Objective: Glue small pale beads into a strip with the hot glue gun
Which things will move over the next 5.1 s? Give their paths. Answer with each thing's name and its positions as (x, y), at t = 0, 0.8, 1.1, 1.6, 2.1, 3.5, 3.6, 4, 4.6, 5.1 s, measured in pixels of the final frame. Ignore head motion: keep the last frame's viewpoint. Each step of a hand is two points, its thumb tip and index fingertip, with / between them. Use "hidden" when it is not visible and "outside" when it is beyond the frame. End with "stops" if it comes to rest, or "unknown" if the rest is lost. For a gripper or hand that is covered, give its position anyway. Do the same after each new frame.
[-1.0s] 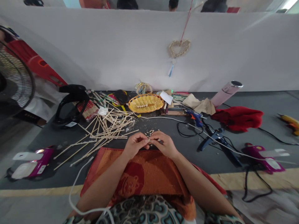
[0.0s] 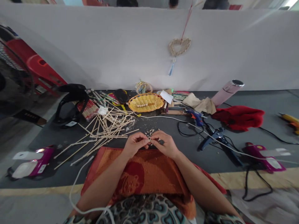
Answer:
small pale bead piece: (150, 140) (149, 141) (149, 139) (149, 141) (149, 141) (149, 142) (150, 143) (147, 147) (144, 146) (146, 144)
left hand: (148, 140)/(147, 140) (148, 141)/(147, 141) (148, 141)/(147, 138) (149, 142)/(147, 133) (149, 142)/(148, 132) (150, 142)/(150, 133) (150, 143)/(150, 134) (147, 147)/(147, 136) (143, 145)/(143, 134) (146, 144)/(146, 136)
right hand: (152, 141)/(151, 140) (152, 142)/(150, 140) (152, 140)/(150, 136) (150, 143)/(148, 138) (150, 143)/(147, 140) (150, 143)/(149, 142) (150, 145)/(148, 143) (147, 147)/(146, 145) (143, 149)/(141, 144) (146, 145)/(145, 143)

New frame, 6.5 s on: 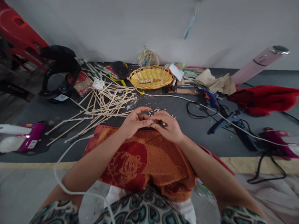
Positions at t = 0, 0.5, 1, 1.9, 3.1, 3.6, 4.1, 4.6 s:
small pale bead piece: (153, 122) (153, 121) (151, 124) (151, 121) (153, 123) (161, 113) (157, 84) (150, 75)
left hand: (151, 122)/(151, 111) (152, 120)/(152, 110) (152, 123)/(153, 112) (151, 120)/(151, 112) (153, 122)/(152, 112) (152, 119)/(152, 113) (146, 114)/(149, 111) (142, 111)/(146, 110)
right hand: (153, 124)/(150, 119) (154, 123)/(151, 119) (154, 123)/(150, 121) (156, 123)/(151, 121) (153, 125)/(150, 120) (161, 116)/(160, 112) (158, 86)/(157, 82) (151, 78)/(150, 75)

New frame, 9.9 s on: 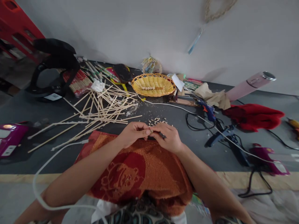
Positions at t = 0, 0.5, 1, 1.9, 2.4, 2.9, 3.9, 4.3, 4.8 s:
yellow oval woven basket: (153, 85) (153, 85) (153, 85) (153, 85) (153, 85) (153, 85) (153, 97) stops
small pale bead piece: (151, 131) (151, 131) (152, 131) (159, 85) (156, 87) hidden hidden hidden hidden
left hand: (151, 131)/(149, 135) (150, 132)/(149, 134) (151, 131)/(151, 132) (151, 125)/(154, 127) (151, 124)/(154, 127) (151, 126)/(155, 127) (154, 128)/(156, 128) stops
right hand: (153, 133)/(150, 130) (153, 133)/(149, 128) (152, 133)/(151, 130) (160, 87)/(159, 85) (157, 89)/(156, 87) (160, 95)/(159, 95) (159, 115)/(158, 111) (174, 117)/(169, 110) (166, 128)/(158, 122)

